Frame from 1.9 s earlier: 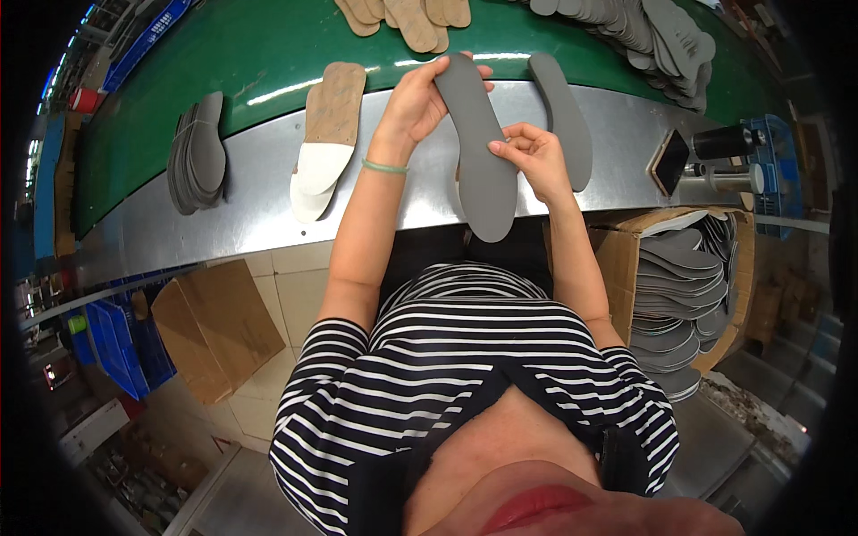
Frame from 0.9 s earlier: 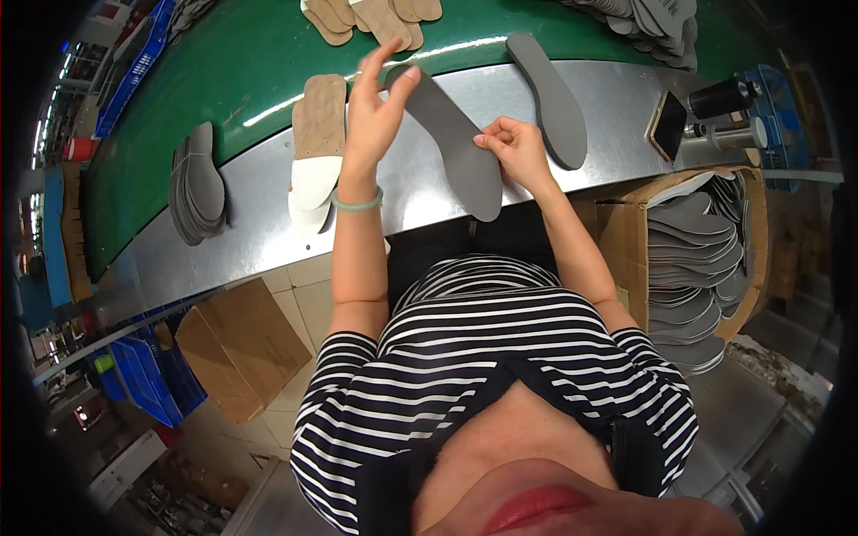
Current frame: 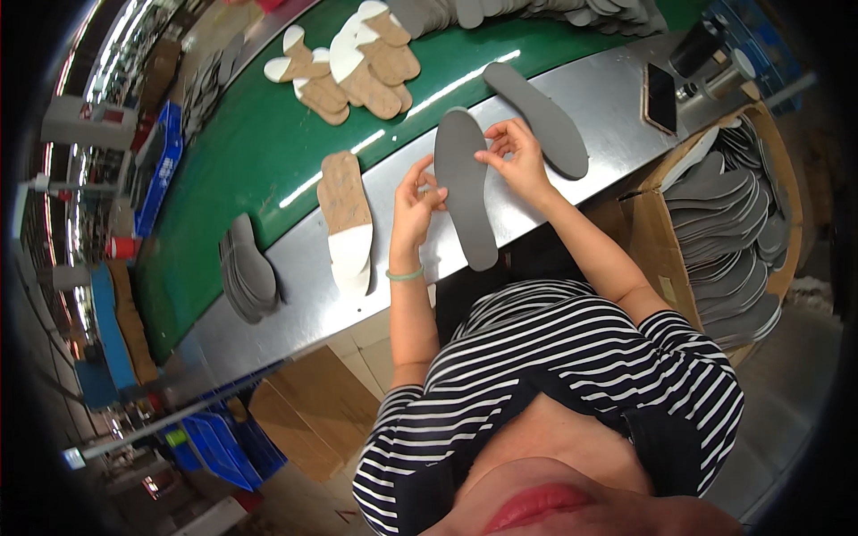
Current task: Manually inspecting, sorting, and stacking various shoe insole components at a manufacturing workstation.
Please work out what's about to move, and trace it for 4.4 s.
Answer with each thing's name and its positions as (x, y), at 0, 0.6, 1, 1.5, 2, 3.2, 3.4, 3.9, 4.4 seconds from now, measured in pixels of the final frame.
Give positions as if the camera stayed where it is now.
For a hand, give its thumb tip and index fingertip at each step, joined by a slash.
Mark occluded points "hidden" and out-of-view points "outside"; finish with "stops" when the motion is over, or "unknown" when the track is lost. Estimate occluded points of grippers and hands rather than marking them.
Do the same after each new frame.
gray insole: (465, 188) (458, 227) stops
gray insole: (542, 118) (542, 118) (537, 117) (555, 122) (526, 201) (475, 192) (472, 191) (454, 192) (458, 196)
tan insole board with white toe: (347, 214) (347, 214) (344, 211) (354, 210) (450, 188) (468, 219) (470, 221) hidden hidden
left hand: (446, 192)/(435, 158) (396, 172)/(372, 157) (356, 195)/(330, 188) (380, 190)/(350, 179) (428, 146)/(426, 132) (421, 134)/(463, 125) (421, 134)/(455, 126) (390, 137)/(426, 126) (431, 156)/(417, 131)
right hand: (480, 154)/(485, 133) (513, 99)/(524, 89) (513, 98)/(525, 84) (539, 100)/(540, 95) (543, 157)/(529, 99) (473, 148)/(469, 157) (472, 158)/(474, 162) (485, 177)/(489, 172) (489, 176)/(492, 177)

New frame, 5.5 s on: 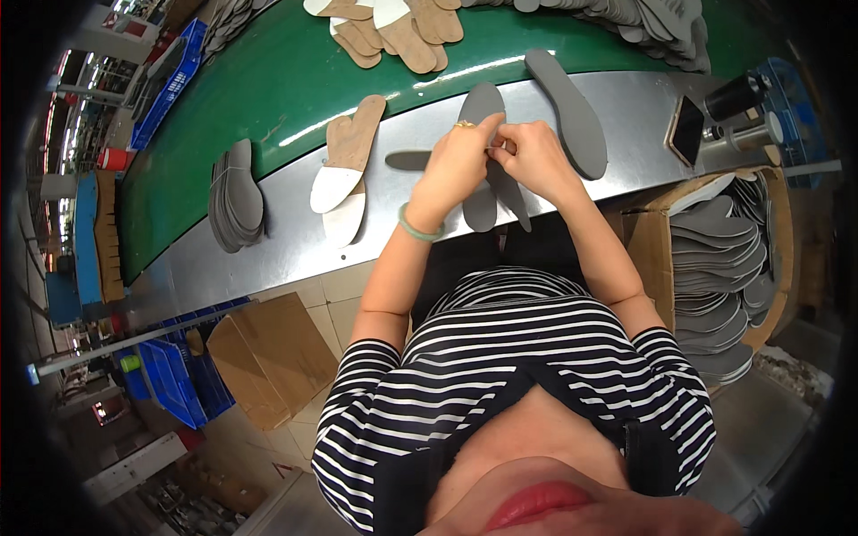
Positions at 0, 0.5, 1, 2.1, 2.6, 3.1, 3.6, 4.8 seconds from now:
gray insole: (485, 170) (490, 153) (506, 152) (469, 117) stops
gray insole: (571, 114) (571, 114) (571, 114) (568, 112) (581, 120) (546, 211) (505, 167) (481, 165)
tan insole board with white toe: (349, 154) (349, 154) (349, 154) (349, 153) (453, 158) (480, 159) (466, 191) hidden
left hand: (483, 153)/(499, 117) (469, 129)/(467, 111) (477, 149)/(468, 116) (375, 136)/(353, 115) (429, 122)/(425, 89) (472, 125)/(469, 93) (434, 101)/(484, 93) (428, 101)/(455, 90)
right hand: (494, 154)/(502, 147) (506, 149)/(513, 109) (514, 125)/(521, 93) (556, 96)/(562, 87) (605, 102)/(599, 90) (543, 159)/(534, 158) (500, 132)/(493, 139) (498, 173)/(500, 168)

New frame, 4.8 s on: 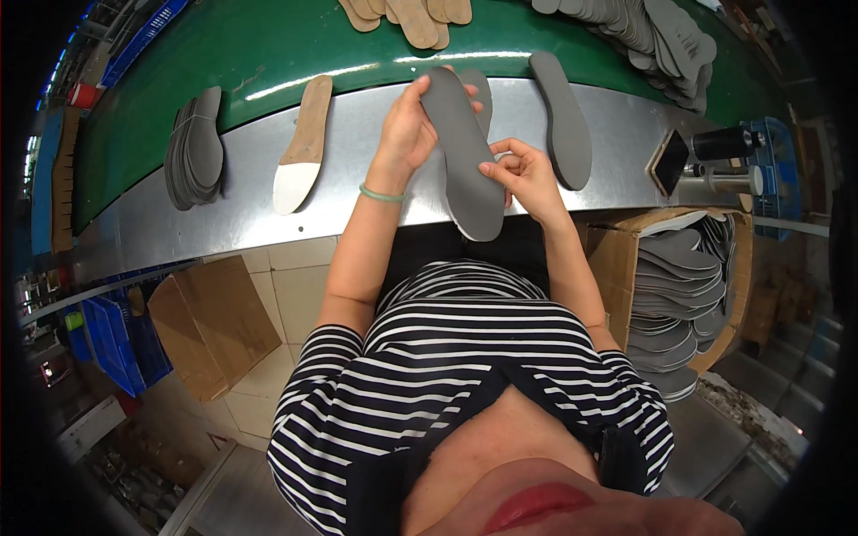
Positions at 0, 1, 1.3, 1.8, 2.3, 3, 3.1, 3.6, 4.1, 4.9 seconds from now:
gray insole: (465, 154) (460, 149) (459, 152) (449, 164) (455, 152) (478, 161) (481, 158) (482, 139) stops
tan insole board with white toe: hidden hidden hidden hidden (518, 91) (535, 81) hidden hidden hidden hidden
tan insole board with white toe: (303, 145) (303, 145) (303, 145) (303, 145) (303, 145) (303, 145) (303, 145) (303, 145) (301, 145) (363, 137)
left hand: (425, 77)/(455, 72) (409, 71)/(437, 64) (444, 97)/(436, 66) (408, 67)/(400, 77) (454, 132)/(462, 93) (469, 132)/(469, 112) (470, 134)/(469, 114) (424, 101)/(417, 80) (323, 124)/(301, 108) (381, 118)/(363, 89)
right hand: (482, 165)/(484, 160) (480, 154)/(480, 147) (480, 151)/(481, 157) (476, 161)/(479, 169) (504, 169)/(509, 114) (504, 128)/(527, 116) (518, 122)/(535, 110) (551, 101)/(567, 86) (553, 105)/(565, 92) (561, 113)/(558, 105)

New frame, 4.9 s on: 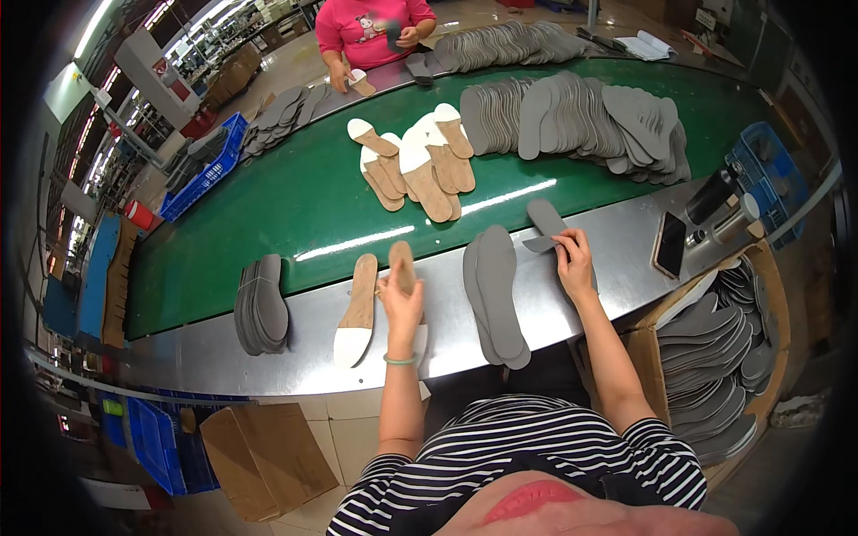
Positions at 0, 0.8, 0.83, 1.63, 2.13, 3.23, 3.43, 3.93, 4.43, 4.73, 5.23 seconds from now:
gray insole: (552, 247) (549, 302) (544, 303) (503, 304) (498, 296) (482, 296) (481, 294) (484, 291) (489, 313) (513, 315) (487, 281)
tan insole board with white toe: (405, 301) (455, 300) (461, 295) (476, 296) (480, 312) hidden hidden hidden hidden hidden (492, 215)
left hand: (418, 284)/(400, 260) (438, 269)/(432, 247) (445, 264)/(441, 242) (433, 233)/(478, 226) (437, 233)/(488, 228) (433, 234)/(457, 228) (428, 233)/(455, 229) (436, 232)/(459, 228) (445, 245)/(438, 246) (483, 290)/(485, 251) (477, 268)/(473, 249)
right hand: (561, 246)/(557, 240) (558, 272)/(556, 265) (550, 273)/(547, 266) (501, 269)/(495, 275) (498, 258)/(493, 264) (496, 295)/(500, 295) (495, 289)/(499, 283) (497, 286)/(501, 282) (496, 297)/(501, 300) (504, 291)/(514, 289) (505, 305)/(509, 229)

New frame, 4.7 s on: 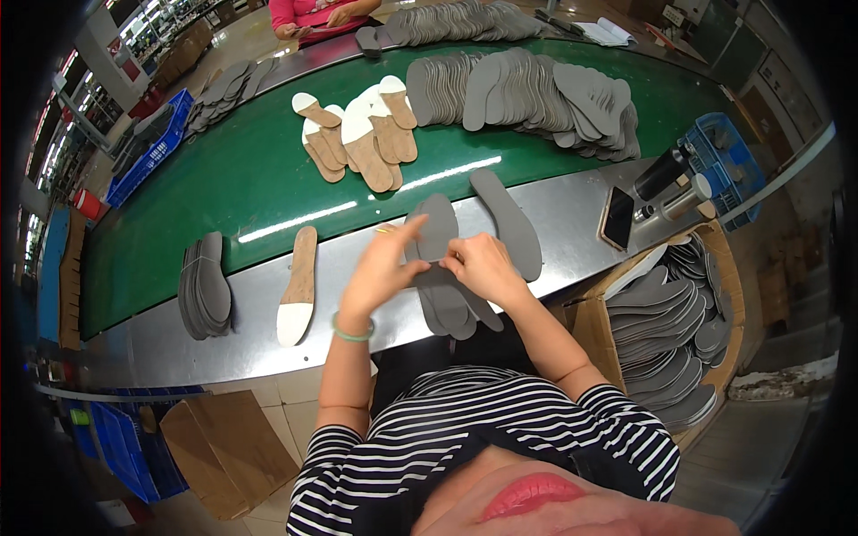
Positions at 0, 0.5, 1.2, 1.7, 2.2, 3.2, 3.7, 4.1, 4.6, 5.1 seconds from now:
gray insole: (456, 284) (431, 248) (436, 242) (432, 246) (440, 266) (433, 259) stops
tan insole board with white toe: hidden (436, 181) (436, 160) hidden hidden hidden hidden hidden hidden hidden
left hand: (425, 260)/(426, 221) (419, 239)/(414, 220) (428, 246)/(415, 220) (420, 237)/(415, 218) (417, 219)/(422, 227) (538, 329)/(539, 324) (652, 441)/(653, 449) (644, 453)/(649, 458) (640, 453)/(648, 457) (631, 447)/(637, 453)
right hand: (447, 261)/(457, 260) (448, 275)/(451, 198) (447, 219)/(457, 220) (446, 220)/(453, 205) (445, 217)/(445, 227) (432, 226)/(396, 184) (379, 247)/(388, 239) (396, 263)/(381, 264) (436, 198)/(422, 187) (494, 193)/(496, 187)

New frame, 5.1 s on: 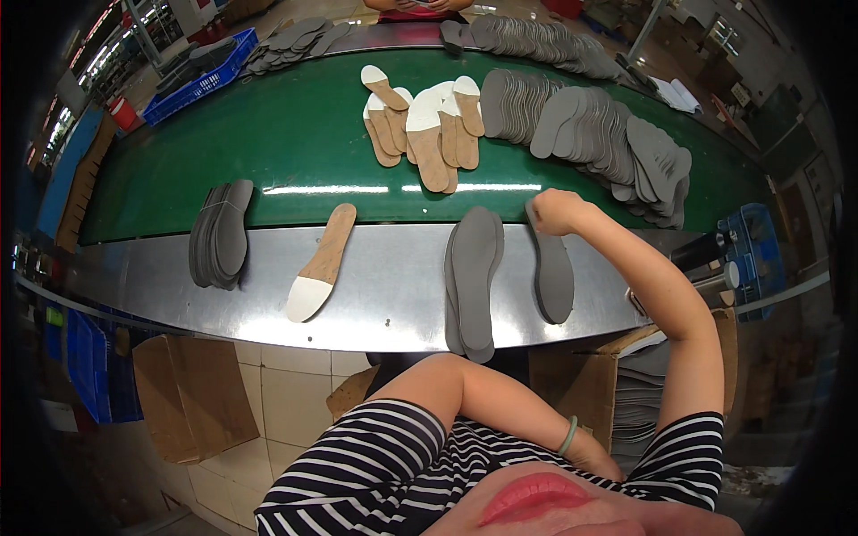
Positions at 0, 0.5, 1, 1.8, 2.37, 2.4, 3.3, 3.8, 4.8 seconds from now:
gray insole: (551, 261) (551, 261) (567, 257) (631, 271) (526, 313) (523, 312) (500, 290) (496, 288) (464, 279)
tan insole board with white toe: (322, 264) (322, 264) (322, 264) (348, 249) (467, 270) (467, 271) (459, 303) (459, 303) hidden
left hand: (603, 504)/(606, 510) (601, 494)/(611, 495) (506, 317)/(511, 321) (364, 247)/(329, 205) (466, 225)/(472, 208) (468, 226)/(474, 207) (436, 201)/(491, 213) (460, 213)/(489, 215) (414, 195)/(441, 192)
right hand: (545, 226)/(548, 221) (537, 240)/(549, 216) (539, 238)/(551, 222) (621, 279)/(625, 268) (511, 280)/(508, 289) (507, 277)/(503, 287) (489, 248)/(479, 257) (487, 246)/(479, 255) (474, 279)/(475, 277)

